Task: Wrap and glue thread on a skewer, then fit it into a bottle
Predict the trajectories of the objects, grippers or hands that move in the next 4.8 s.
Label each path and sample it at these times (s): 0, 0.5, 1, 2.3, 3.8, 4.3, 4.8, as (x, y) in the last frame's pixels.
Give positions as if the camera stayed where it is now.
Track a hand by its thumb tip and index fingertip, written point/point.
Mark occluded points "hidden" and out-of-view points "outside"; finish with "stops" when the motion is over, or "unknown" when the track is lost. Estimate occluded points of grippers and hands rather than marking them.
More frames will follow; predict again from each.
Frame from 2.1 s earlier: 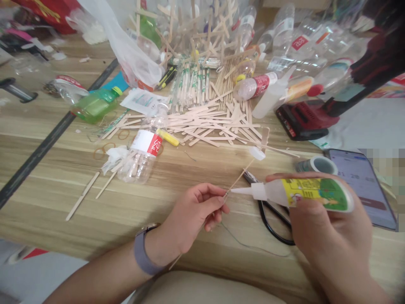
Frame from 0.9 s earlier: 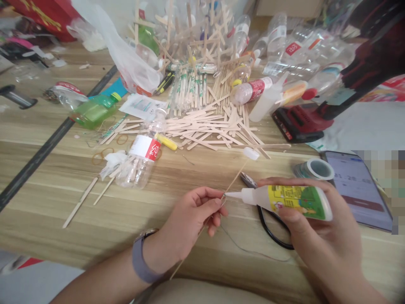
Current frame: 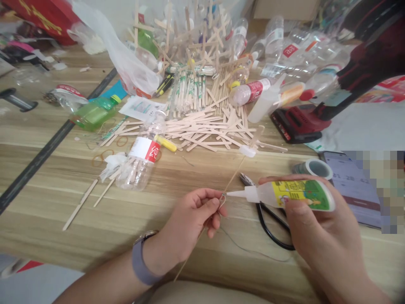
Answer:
glue bottle with yellow-green label: (290, 194) (288, 196) (280, 193) stops
right hand: (278, 195)/(280, 182) (278, 197)/(279, 184) (301, 181)/(267, 184) (273, 192)/(274, 183) (271, 195)/(276, 185) stops

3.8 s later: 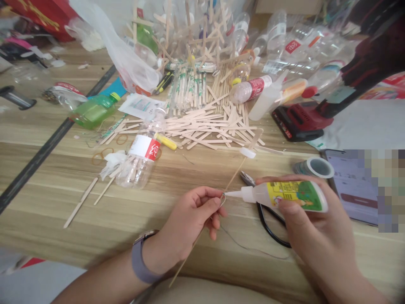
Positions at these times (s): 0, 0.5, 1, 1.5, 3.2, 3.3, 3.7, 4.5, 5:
glue bottle with yellow-green label: (285, 195) (284, 195) (284, 194) (294, 183) (285, 157) stops
wooden skewer with white cap and stick propeller: (221, 199) (221, 198) (221, 199) (219, 196) (214, 196) (214, 195) (215, 194) (221, 196) (222, 194)
thin green thread: (244, 247) (245, 248) (245, 248) (247, 249) (248, 255) (248, 256) (246, 252) (238, 244) (238, 244)
left hand: (226, 198)/(224, 198) (226, 198)/(225, 198) (226, 199)/(224, 199) (224, 196)/(221, 195) (221, 194)/(218, 191) (221, 194)/(217, 191) (222, 195)/(218, 192) (227, 196)/(223, 197) (227, 195)/(223, 197)
right hand: (272, 193)/(278, 183) (271, 193)/(277, 183) (271, 195)/(277, 183) (320, 179)/(292, 170) (273, 166)/(279, 152) (279, 171)/(288, 153) (245, 191)/(241, 193) (230, 191)/(229, 196) (230, 192)/(230, 202)

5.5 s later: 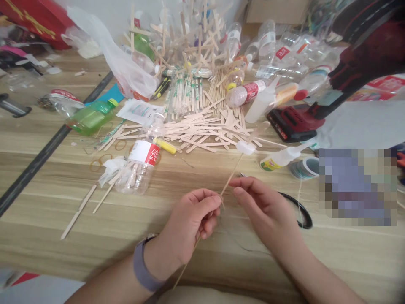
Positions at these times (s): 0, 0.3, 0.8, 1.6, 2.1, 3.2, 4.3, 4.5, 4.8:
wooden skewer with white cap and stick propeller: (220, 198) (224, 203) (223, 204) (222, 202) (224, 203) stops
left hand: (223, 199)/(218, 210) (226, 205)/(222, 214) (226, 205)/(223, 213) (228, 203)/(221, 210) (231, 202)/(224, 211) (235, 207)/(230, 204) (230, 206)/(227, 203) stops
right hand: (235, 188)/(229, 188) (232, 188)/(228, 194) (230, 192)/(224, 196) (229, 197)/(225, 201) (226, 200)/(228, 209) (229, 195)/(231, 204) (230, 198)/(227, 203) (230, 198)/(229, 205) (230, 199)/(234, 210)

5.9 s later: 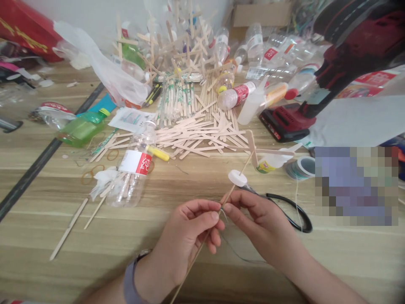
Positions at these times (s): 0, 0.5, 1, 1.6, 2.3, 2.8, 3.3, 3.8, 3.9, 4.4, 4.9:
glue bottle with yellow-green label: (275, 160) (275, 160) (275, 160) (275, 160) (275, 160) (275, 160) (276, 177) (278, 205) (281, 207) (277, 215) (276, 215)
wooden skewer with white cap and stick propeller: (220, 211) (220, 210) (220, 211) (221, 211) (218, 208) (213, 203) (209, 200) stops
left hand: (222, 213)/(220, 210) (222, 213)/(221, 209) (223, 212)/(222, 210) (223, 212)/(222, 209) (220, 209)/(220, 205) (218, 206)/(212, 201) (213, 203)/(210, 198) stops
right hand: (223, 204)/(222, 214) (223, 203)/(223, 214) (223, 202)/(224, 214) (224, 204)/(224, 215) (236, 202)/(226, 205) (277, 165)/(297, 153) unknown

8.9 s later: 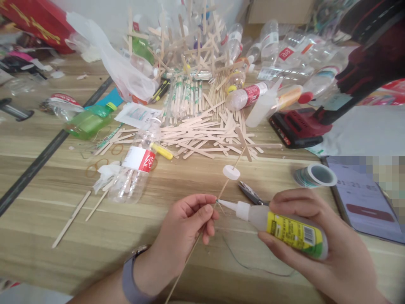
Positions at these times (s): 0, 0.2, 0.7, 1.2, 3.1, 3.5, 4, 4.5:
glue bottle with yellow-green label: (284, 228) (284, 228) (285, 228) (285, 228) (307, 205) (341, 194) (313, 183) (283, 166)
thin green thread: (246, 267) (246, 267) (246, 267) (247, 267) (247, 267) (247, 267) (249, 269) (252, 273)
left hand: (220, 205)/(216, 201) (220, 205)/(216, 201) (220, 206)/(216, 202) (220, 205)/(216, 202) (220, 207)/(212, 201) (219, 203)/(208, 196) (220, 204)/(200, 204) (215, 205)/(195, 199)
right hand: (263, 227)/(275, 216) (263, 226)/(275, 216) (263, 225)/(274, 215) (263, 224)/(273, 214) (307, 205)/(300, 191) (322, 171)/(312, 185) (319, 185)/(292, 169) (265, 169)/(271, 161)

